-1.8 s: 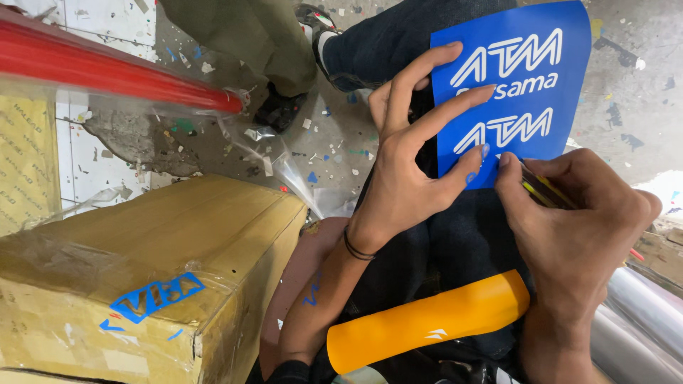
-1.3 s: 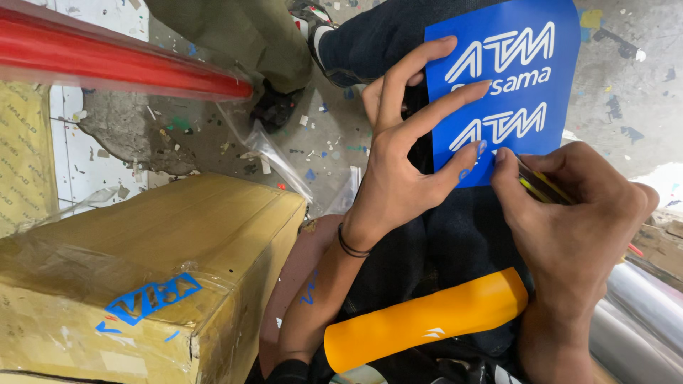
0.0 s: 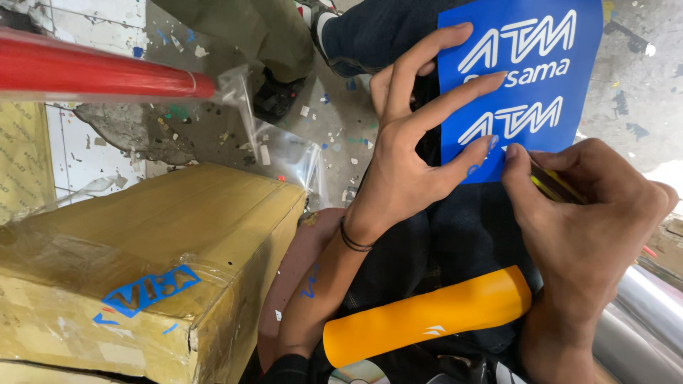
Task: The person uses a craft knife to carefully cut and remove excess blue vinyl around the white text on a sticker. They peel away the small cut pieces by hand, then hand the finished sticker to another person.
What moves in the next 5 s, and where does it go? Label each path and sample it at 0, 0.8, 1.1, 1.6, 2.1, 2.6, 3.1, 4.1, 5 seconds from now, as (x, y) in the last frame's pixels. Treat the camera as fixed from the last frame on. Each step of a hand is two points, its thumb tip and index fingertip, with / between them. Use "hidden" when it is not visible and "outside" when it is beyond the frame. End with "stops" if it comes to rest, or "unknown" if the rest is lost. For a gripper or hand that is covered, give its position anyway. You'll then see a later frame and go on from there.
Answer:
blue ATM Bersama sticker sheet: (515, 85) (508, 89) (509, 89) (511, 89) (517, 92) (512, 89) (509, 92) (514, 90) (539, 101)
yellow and black craft knife: (551, 180) (546, 179) (546, 179) (548, 178) (553, 185) (547, 179) (542, 180) (566, 179) (587, 248)
left hand: (486, 146)/(493, 97) (485, 145)/(492, 96) (485, 145)/(492, 96) (486, 144)/(493, 94) (487, 146)/(492, 97) (486, 146)/(491, 95) (487, 148)/(492, 97) (483, 147)/(490, 97) (523, 212)/(537, 154)
right hand: (514, 148)/(536, 159) (511, 156)/(534, 169) (510, 150)/(534, 171) (510, 149)/(531, 165) (516, 154)/(537, 172) (511, 153)/(534, 166) (504, 149)/(530, 169) (531, 142)/(553, 166) (538, 226)/(557, 226)

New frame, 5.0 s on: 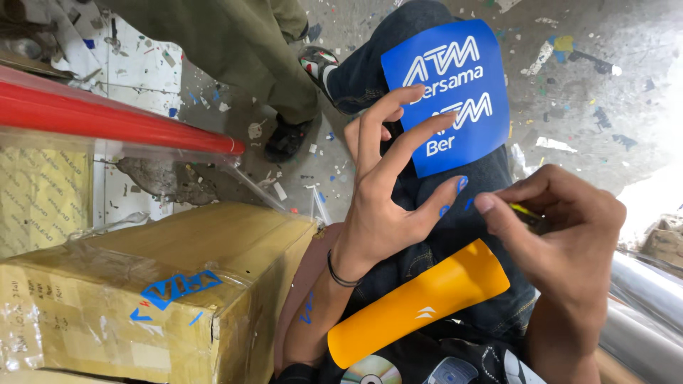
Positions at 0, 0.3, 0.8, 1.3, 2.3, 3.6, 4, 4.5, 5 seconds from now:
yellow and black craft knife: (525, 214) (510, 216) (502, 212) (526, 168) (495, 155) (489, 154) stops
left hand: (460, 182)/(450, 130) (455, 188)/(452, 132) (449, 188)/(442, 131) (433, 160)/(447, 123) (440, 159)/(454, 126) (438, 154)/(450, 122) (437, 154)/(450, 122) (433, 156)/(449, 124) (430, 156)/(449, 124)
right hand: (484, 201)/(501, 201) (465, 198)/(491, 200) (458, 205)/(499, 199) (498, 144)/(507, 152) (465, 134)/(486, 136) (460, 130)/(479, 138) (458, 132)/(477, 135) (454, 131)/(477, 143) (455, 139)/(479, 143)

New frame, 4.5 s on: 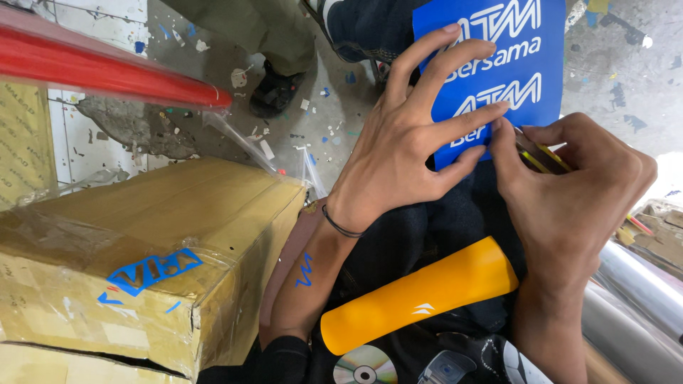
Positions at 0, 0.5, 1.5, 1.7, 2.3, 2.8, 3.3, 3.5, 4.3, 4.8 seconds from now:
yellow and black craft knife: (540, 155) (542, 159) (548, 160) (546, 159) (539, 155) (545, 156) (538, 165) (542, 164) (608, 203) (578, 251)
left hand: (472, 151)/(503, 115) (468, 151)/(502, 115) (470, 151)/(499, 116) (470, 151)/(499, 116) (468, 153)/(499, 116) (468, 150)/(499, 116) (471, 150)/(498, 119) (471, 151)/(501, 120) (455, 166)/(499, 130) (485, 194)/(526, 117)
right hand: (505, 123)/(531, 141) (504, 133)/(532, 141) (524, 131)/(535, 142) (518, 129)/(531, 140) (502, 131)/(531, 139) (510, 130)/(538, 140) (502, 136)/(528, 144) (508, 134)/(531, 138) (568, 169)/(582, 179) (526, 235)/(539, 228)

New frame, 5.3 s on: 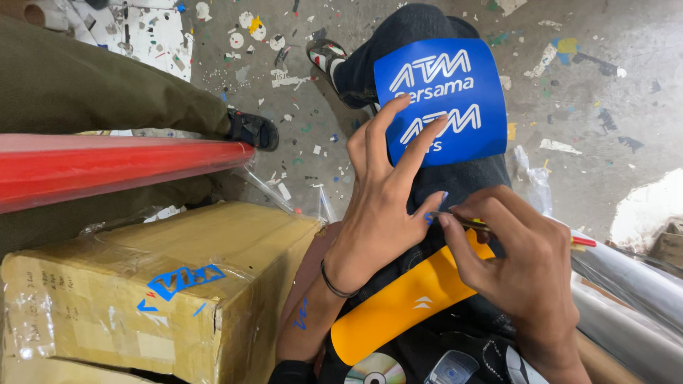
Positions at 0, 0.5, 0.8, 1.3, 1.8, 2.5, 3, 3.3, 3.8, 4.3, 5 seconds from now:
blue ATM Bersama sticker sheet: (442, 102) (438, 107) (433, 105) (429, 109) (435, 102) (428, 90) (431, 91) (431, 89) stops
yellow and black craft knife: (475, 223) (470, 219) (473, 208) (529, 214) (498, 166) (494, 160) stops
left hand: (437, 201)/(444, 122) (430, 203)/(433, 121) (429, 204)/(428, 122) (415, 185)/(405, 124) (436, 168)/(451, 130) (449, 149)/(451, 108) (444, 147)/(453, 112) (445, 147)/(452, 112) (446, 145)/(451, 110) stops
right hand: (445, 217)/(464, 216) (435, 226)/(453, 221) (437, 221)/(459, 213) (490, 195)/(499, 192) (464, 145)/(477, 145) (465, 138)/(483, 141) (463, 137)/(481, 141) stops

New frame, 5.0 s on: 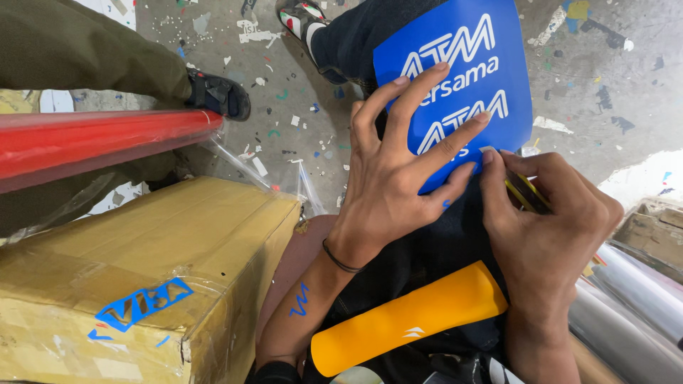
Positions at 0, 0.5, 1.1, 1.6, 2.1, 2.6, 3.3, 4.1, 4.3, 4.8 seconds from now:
yellow and black craft knife: (523, 190) (519, 186) (526, 184) (525, 191) (521, 189) (516, 182) (517, 178) stops
right hand: (491, 153)/(510, 164) (482, 148)/(508, 166) (490, 146)/(511, 160) (496, 154)/(509, 165) (491, 150)/(507, 163) (482, 146)/(504, 159) (482, 147)/(503, 150) stops

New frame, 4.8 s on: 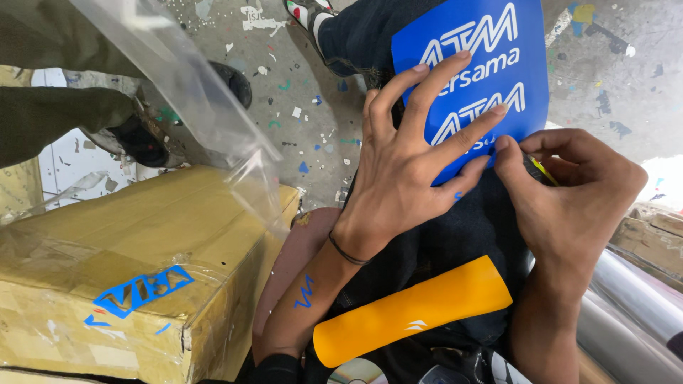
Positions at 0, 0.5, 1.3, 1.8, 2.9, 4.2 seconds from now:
yellow and black craft knife: (539, 170) (541, 168) (542, 165) (542, 166) (553, 172) (546, 177)
right hand: (505, 135)/(525, 138) (508, 135)/(527, 136) (510, 130)/(526, 133) (509, 133)/(529, 137) (522, 140)/(529, 144) (515, 138)/(531, 155)

